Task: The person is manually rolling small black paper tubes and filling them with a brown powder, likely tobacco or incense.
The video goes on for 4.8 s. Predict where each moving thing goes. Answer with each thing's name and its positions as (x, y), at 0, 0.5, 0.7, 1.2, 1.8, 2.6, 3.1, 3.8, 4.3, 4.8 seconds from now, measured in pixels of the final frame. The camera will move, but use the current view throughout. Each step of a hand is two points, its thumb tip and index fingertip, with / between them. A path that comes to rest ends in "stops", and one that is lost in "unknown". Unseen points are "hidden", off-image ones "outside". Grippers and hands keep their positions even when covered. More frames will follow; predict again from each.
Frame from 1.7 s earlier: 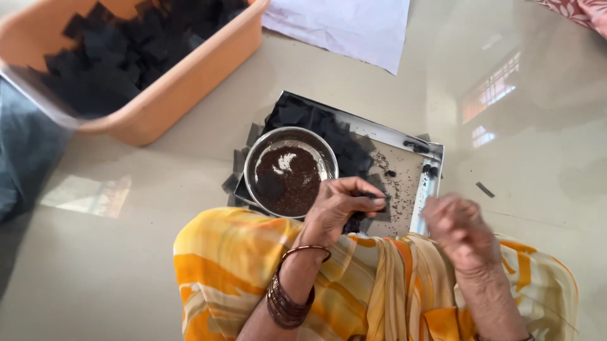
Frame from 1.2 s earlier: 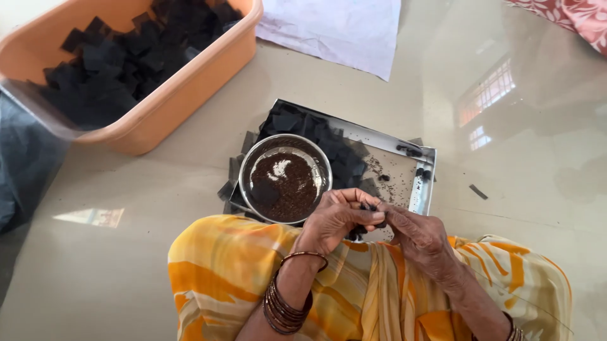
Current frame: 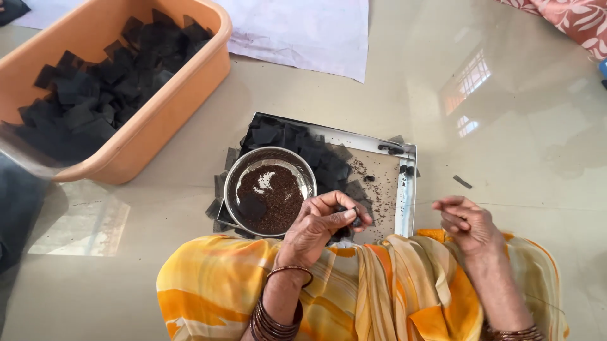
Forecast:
threaded string of black bundles: (343, 224) (336, 214) (339, 219) (338, 215) (350, 219) (348, 214) (353, 211) (345, 219) stops
small black rolled bundle: (369, 178) (369, 178) (369, 178) (371, 176) (361, 210) (352, 204) hidden hidden hidden hidden
left hand: (354, 211)/(353, 210) (342, 195)/(348, 192) (354, 198)/(353, 196) (360, 205)/(354, 199) (364, 204)/(360, 205) (361, 199)/(357, 200) (361, 195)/(359, 198) (358, 201)/(353, 206) (356, 196)/(352, 198) (359, 200)/(356, 202)
right hand: (457, 206)/(458, 199) (388, 176)/(383, 171) (379, 183)/(377, 179) (383, 185)/(380, 180) (369, 219)/(369, 201) (371, 207)/(375, 191) (372, 211)/(368, 196) (374, 215)/(371, 218) (399, 184)/(385, 191) (391, 171)/(381, 177)

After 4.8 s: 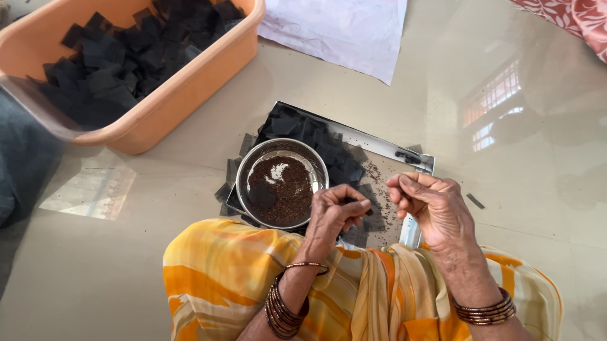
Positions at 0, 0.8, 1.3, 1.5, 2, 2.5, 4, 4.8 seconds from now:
threaded string of black bundles: (351, 218) (367, 232) (379, 239) (381, 243) (367, 237) (353, 227) (380, 239) (372, 238)
left hand: (367, 202)/(364, 204) (380, 216)/(379, 217) (393, 234)/(389, 234) (396, 238)/(393, 235) (385, 230)/(381, 230) (374, 225)/(369, 225) (389, 237)/(385, 222) (387, 234)/(389, 228)
right hand: (404, 179)/(393, 183) (396, 227)/(384, 222) (403, 194)/(395, 198) (397, 200)/(388, 201) (439, 208)/(428, 209) unknown

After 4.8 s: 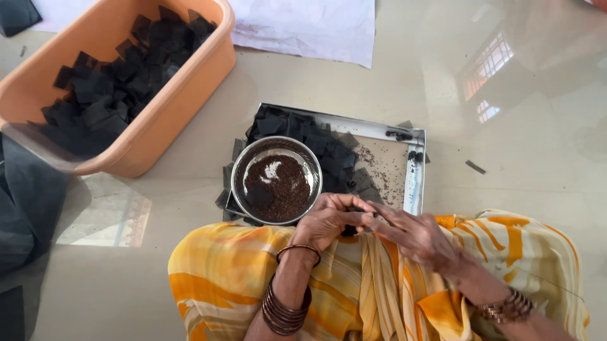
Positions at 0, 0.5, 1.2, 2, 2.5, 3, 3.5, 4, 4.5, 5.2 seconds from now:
threaded string of black bundles: (355, 224) (351, 212) (341, 209) (326, 214) (337, 213) (352, 212) (356, 219) (354, 211) (347, 208) (348, 209)
left hand: (368, 217)/(371, 212) (362, 196)/(361, 194) (355, 194)/(352, 192) (341, 189)/(339, 189) (349, 191)/(349, 193) (368, 203)/(364, 201) (373, 212)/(371, 205) (364, 193)/(363, 190) (362, 190)/(356, 189) (365, 193)/(360, 193)
right hand: (392, 227)/(368, 216) (399, 209)/(393, 194) (469, 174)/(480, 157) (458, 179)/(447, 177) (375, 218)/(371, 207) (379, 205)/(364, 192) (395, 217)/(368, 195) (399, 214)/(388, 196) (441, 179)/(442, 183) (424, 195)/(414, 200)

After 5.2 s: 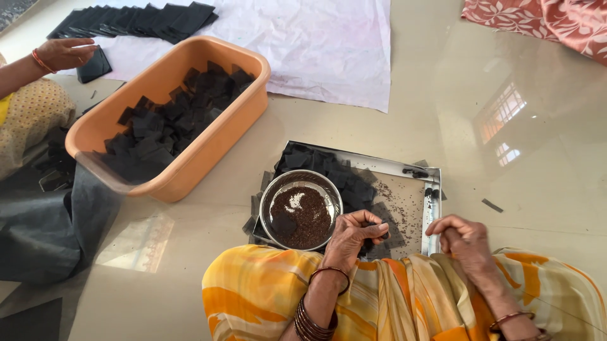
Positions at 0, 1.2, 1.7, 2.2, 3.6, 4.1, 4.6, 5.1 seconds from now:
threaded string of black bundles: (370, 241) (373, 237) (372, 241) (374, 243) (386, 245) (385, 246) (381, 243) (381, 243)
small black rolled bundle: (418, 174) (418, 174) (418, 174) (412, 172) (409, 228) (400, 235) (395, 229) (397, 231)
left hand: (387, 225)/(381, 225) (392, 216)/(388, 221) (389, 221)/(385, 226) (393, 223)/(392, 227) (405, 233)/(399, 232) (401, 229)/(398, 230) stops
right hand: (445, 231)/(435, 236) (414, 234)/(404, 237) (444, 203)/(440, 199) (418, 189)/(408, 178) (420, 231)/(414, 226) (413, 235)/(408, 231) (399, 239)/(400, 230) (405, 240)/(395, 236)

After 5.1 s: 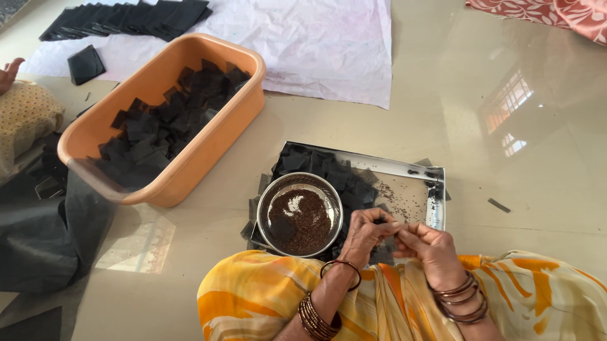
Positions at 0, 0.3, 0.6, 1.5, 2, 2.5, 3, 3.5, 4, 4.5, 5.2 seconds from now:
threaded string of black bundles: (381, 239) (380, 239) (381, 238) (386, 237) (389, 237) (387, 241) (386, 250) (383, 250) (385, 255) (386, 247) (381, 251)
small black rolled bundle: (396, 227) (394, 226) (391, 226) (402, 233) (404, 229) (404, 238) hidden hidden hidden hidden hidden
left hand: (399, 224)/(395, 226) (394, 221)/(388, 226) (392, 219)/(388, 224) (402, 227)/(399, 229) (399, 218)/(394, 225) (400, 227)/(395, 231) (404, 243)/(402, 242) (400, 242)/(398, 243) (403, 245)/(402, 246) (406, 239)/(402, 236) (405, 245)/(400, 238)
right hand: (407, 234)/(397, 231) (398, 234)/(400, 222) (396, 233)/(398, 222) (412, 227)/(407, 226) (421, 233)/(410, 238) (423, 225)/(413, 232) (397, 254)/(391, 259) (411, 240)/(407, 250) (433, 240)/(425, 244) (428, 253)/(404, 225) (431, 259)/(404, 227)

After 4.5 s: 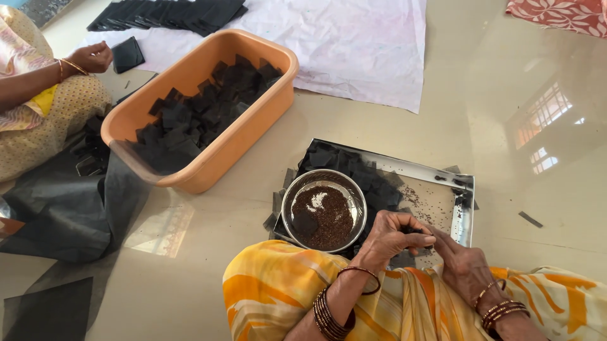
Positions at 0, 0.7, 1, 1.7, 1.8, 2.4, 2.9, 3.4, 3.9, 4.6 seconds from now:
threaded string of black bundles: (410, 244) (405, 247) (395, 249) (390, 237) (393, 239) (381, 237) (382, 239) (386, 234) (392, 235) (396, 238)
left hand: (431, 238)/(427, 235) (430, 243)/(426, 235) (417, 237)/(418, 233) (407, 220)/(405, 219) (414, 226)/(411, 226) (407, 222)/(403, 223) (407, 231)/(407, 229) (410, 222)/(407, 220) (417, 227)/(413, 222) (413, 226)/(412, 221)
right hand: (452, 256)/(429, 225) (454, 263)/(430, 227) (452, 263)/(418, 238) (524, 220)/(534, 214) (506, 228)/(510, 235) (504, 224)/(492, 218) (418, 241)/(408, 233) (443, 222)/(438, 197) (436, 246)/(419, 212) (441, 254)/(424, 230)

